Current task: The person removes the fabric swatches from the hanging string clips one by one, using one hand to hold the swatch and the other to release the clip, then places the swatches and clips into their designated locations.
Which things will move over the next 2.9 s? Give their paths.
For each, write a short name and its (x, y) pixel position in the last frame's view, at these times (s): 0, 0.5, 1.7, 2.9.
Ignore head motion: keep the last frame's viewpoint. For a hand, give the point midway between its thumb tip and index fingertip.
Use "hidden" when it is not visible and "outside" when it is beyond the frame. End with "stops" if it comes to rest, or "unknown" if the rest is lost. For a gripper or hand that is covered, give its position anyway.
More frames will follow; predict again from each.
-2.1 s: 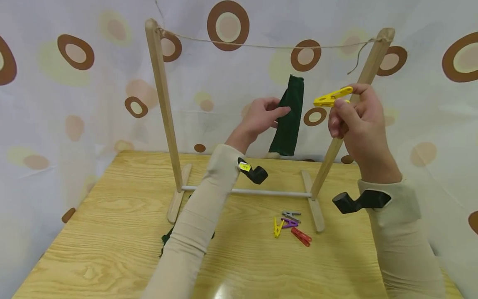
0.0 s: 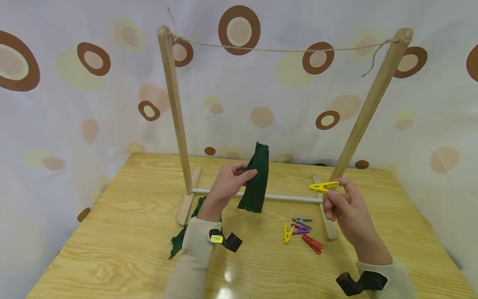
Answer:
dark green fabric swatch: (256, 179) (236, 195) (210, 220) (209, 223)
yellow plastic clothespin: (323, 187) (314, 205) (311, 215) (303, 234)
left hand: (262, 171) (242, 186) (215, 206) (211, 200)
right hand: (331, 187) (322, 204) (317, 214) (314, 215)

